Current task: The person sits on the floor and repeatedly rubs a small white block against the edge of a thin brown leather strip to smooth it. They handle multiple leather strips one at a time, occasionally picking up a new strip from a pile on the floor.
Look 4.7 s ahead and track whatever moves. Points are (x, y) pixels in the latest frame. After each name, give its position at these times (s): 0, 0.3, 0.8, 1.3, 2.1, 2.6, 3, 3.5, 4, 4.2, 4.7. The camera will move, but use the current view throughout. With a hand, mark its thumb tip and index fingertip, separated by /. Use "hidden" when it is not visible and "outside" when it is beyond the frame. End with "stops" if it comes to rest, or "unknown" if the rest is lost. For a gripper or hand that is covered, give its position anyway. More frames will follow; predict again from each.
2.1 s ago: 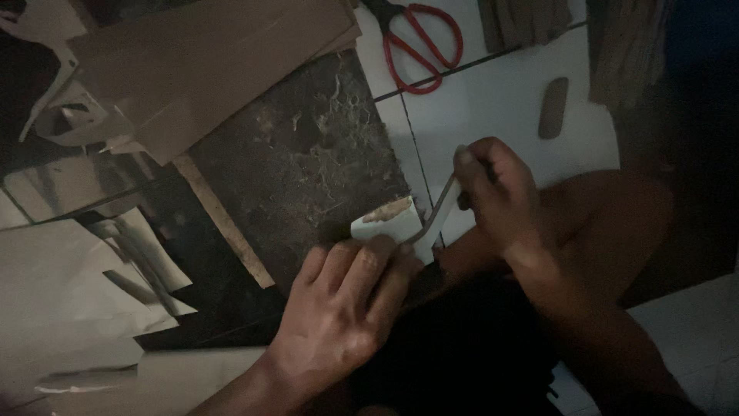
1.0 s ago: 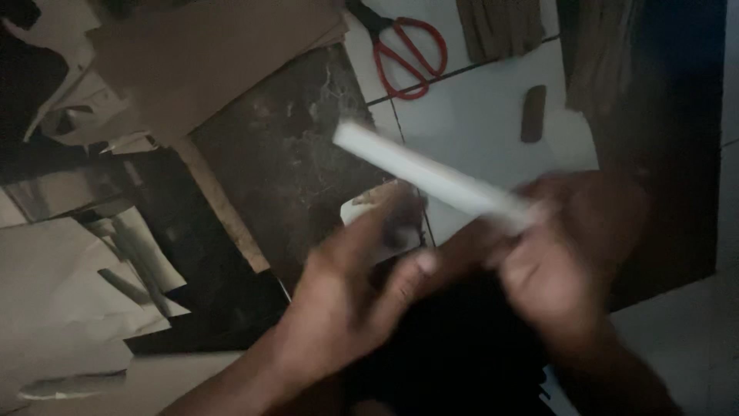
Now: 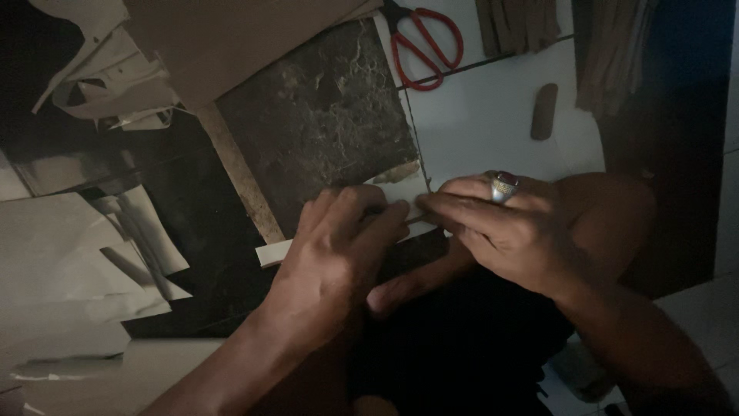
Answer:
thin brown leather strip with pale backing: (275, 253) (275, 252) (426, 203) (419, 213) (426, 216) (429, 213) (432, 208) (434, 205) (433, 201) (433, 198) (432, 193)
left hand: (386, 245)/(405, 208) (380, 251)/(409, 219) (439, 260)/(419, 214) (385, 263)/(406, 224) (401, 261)/(410, 229) (411, 268)/(411, 234) (406, 262)/(412, 235) (403, 262)/(415, 237) (400, 260)/(414, 235) (399, 260)/(413, 236) (407, 261)/(417, 236)
right hand: (446, 212)/(429, 196) (447, 205)/(435, 206) (444, 187)/(436, 189) (441, 184)/(434, 196) (443, 165)/(436, 180) (442, 160)/(436, 173) (440, 146)/(436, 166) (441, 145)/(437, 162) (439, 142)/(436, 159) (438, 139)/(436, 159) (436, 133)/(436, 153)

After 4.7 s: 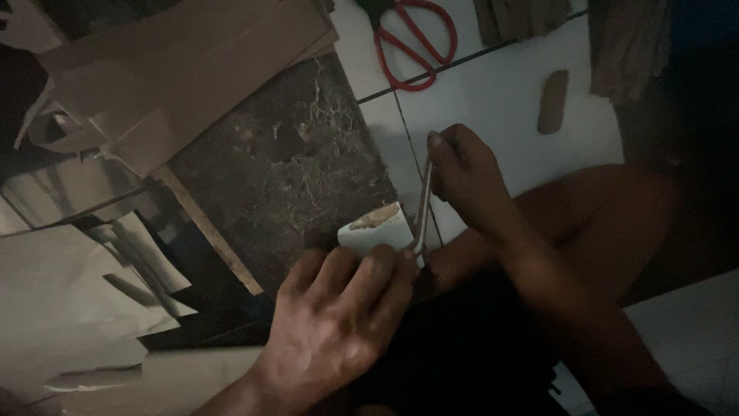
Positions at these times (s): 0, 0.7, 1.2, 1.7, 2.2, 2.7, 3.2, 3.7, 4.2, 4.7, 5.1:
thin brown leather strip with pale backing: hidden hidden hidden hidden (385, 260) (248, 307) (413, 242) (410, 238) (420, 241) (431, 227) (433, 214)
left hand: (393, 286)/(403, 260) (314, 264)/(323, 218) (211, 152)/(199, 88) (204, 144)/(201, 64) (348, 314)/(354, 275) (352, 295)/(377, 252) (396, 288)/(396, 251) (397, 299)/(399, 262) (403, 307)/(400, 268) (393, 302)/(404, 273) (388, 298)/(400, 276)
right hand: (431, 135)/(433, 155) (654, 74)/(648, 74) (534, 23)/(538, 8) (513, 99)/(509, 98) (444, 224)/(435, 201) (427, 238)/(413, 232) (440, 218)/(432, 205) (430, 206)/(423, 217) (436, 190)/(432, 207) (447, 165)/(444, 183) (454, 152)/(448, 168)

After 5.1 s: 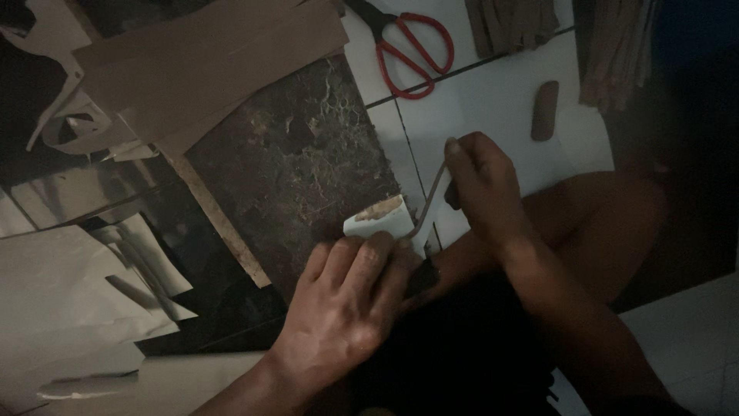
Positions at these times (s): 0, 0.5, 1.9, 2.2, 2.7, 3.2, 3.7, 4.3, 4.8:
thin brown leather strip with pale backing: (432, 200) (461, 186) (251, 278) (252, 283) (413, 222) (408, 231) (413, 230) (417, 224) (420, 214)
left hand: (390, 277)/(402, 255) (407, 295)/(415, 237) (360, 272)/(383, 240) (362, 276)/(381, 240) (421, 287)/(398, 244) (375, 282)/(393, 248) (372, 281)/(391, 253) (374, 281)/(391, 255) (376, 287)/(392, 261)
right hand: (450, 144)/(445, 161) (530, 123)/(520, 133) (422, 230)/(408, 223) (416, 231)/(408, 225) (424, 202)/(423, 209) (424, 196)/(419, 210) (430, 180)/(426, 192) (432, 163)/(429, 179) (428, 154)/(429, 172)

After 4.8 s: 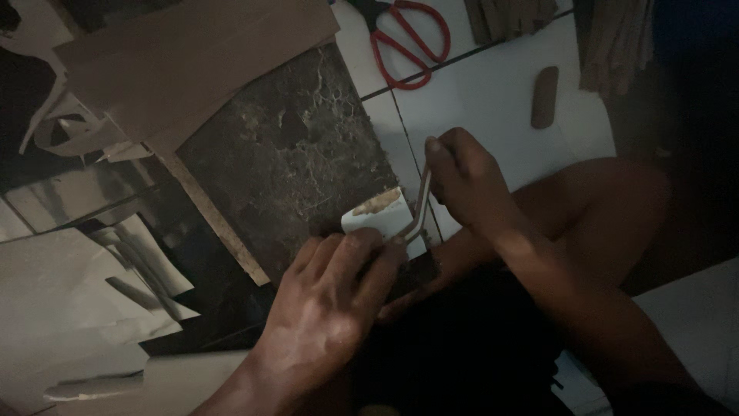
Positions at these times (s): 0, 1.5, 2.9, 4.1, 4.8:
thin brown leather strip with pale backing: (421, 205) outside hidden hidden hidden
thin brown leather strip with pale backing: hidden hidden (263, 269) (418, 227) (417, 222)
left hand: (378, 279)/(393, 252) (250, 180)/(239, 136) (372, 269)/(389, 216) (431, 284)/(403, 235) (382, 270)/(394, 242)
right hand: (429, 143)/(430, 162) (592, 12)/(591, 7) (447, 235)/(419, 201) (429, 194)/(424, 204) (432, 182)/(426, 196)

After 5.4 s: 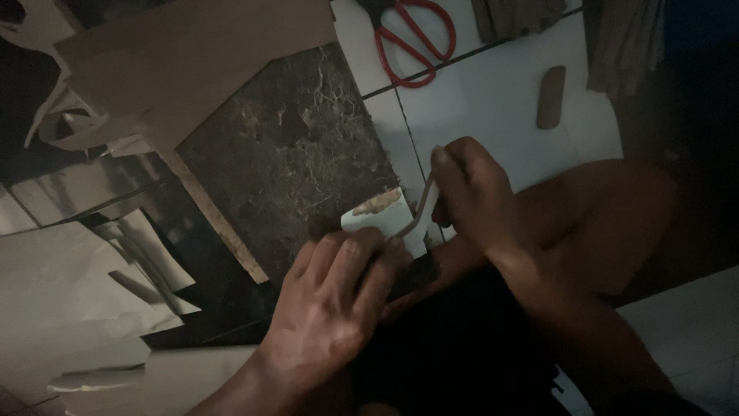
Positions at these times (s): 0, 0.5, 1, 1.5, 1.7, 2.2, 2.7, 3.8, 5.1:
thin brown leather strip with pale backing: (425, 208) (427, 198) (430, 186) (412, 193) (352, 236) (238, 279) (246, 280) (403, 226) (416, 219)
left hand: (383, 279)/(391, 252) (385, 272)/(393, 250) (395, 273)/(406, 242) (395, 247)/(394, 202) (354, 207)/(363, 191) (351, 269)/(372, 226) (356, 271)/(385, 242) (371, 279)/(382, 245) (373, 282)/(388, 252)
right hand: (439, 155)/(436, 172) (444, 137)/(442, 154) (455, 127)/(452, 142) (535, 202)/(520, 205) (406, 305)/(407, 295) (422, 230)/(405, 205) (428, 225)/(413, 221) (419, 192)/(417, 206) (426, 157)/(427, 173)

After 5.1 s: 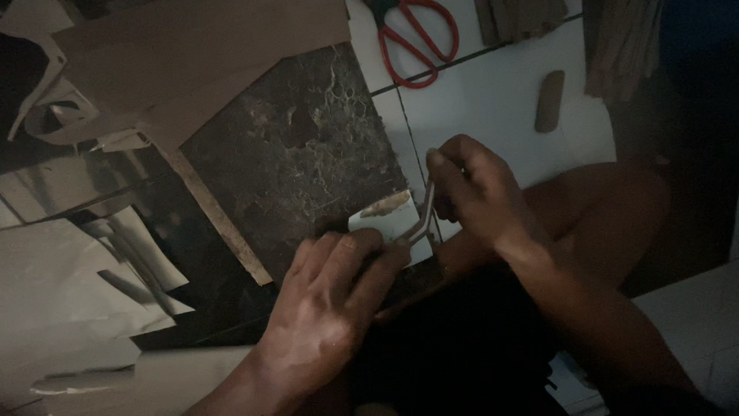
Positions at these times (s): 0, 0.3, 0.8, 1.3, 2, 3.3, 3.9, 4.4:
thin brown leather strip with pale backing: (424, 217) (426, 216) (426, 209) (422, 204) (478, 145) hidden hidden hidden
thin brown leather strip with pale backing: hidden hidden hidden hidden hidden (255, 296) (263, 301) (420, 238)
left hand: (382, 279)/(398, 249) (380, 277)/(399, 250) (381, 279)/(396, 253) (389, 276)/(398, 253) (370, 291)/(409, 240) (374, 280)/(383, 234) (377, 286)/(392, 251) (426, 297)/(404, 252)
right hand: (434, 156)/(434, 172) (435, 150)/(433, 168) (433, 146)/(435, 162) (424, 138)/(427, 158) (548, 78)/(543, 87) (426, 240)/(415, 218) (453, 240)/(426, 232) (431, 205)/(426, 212)

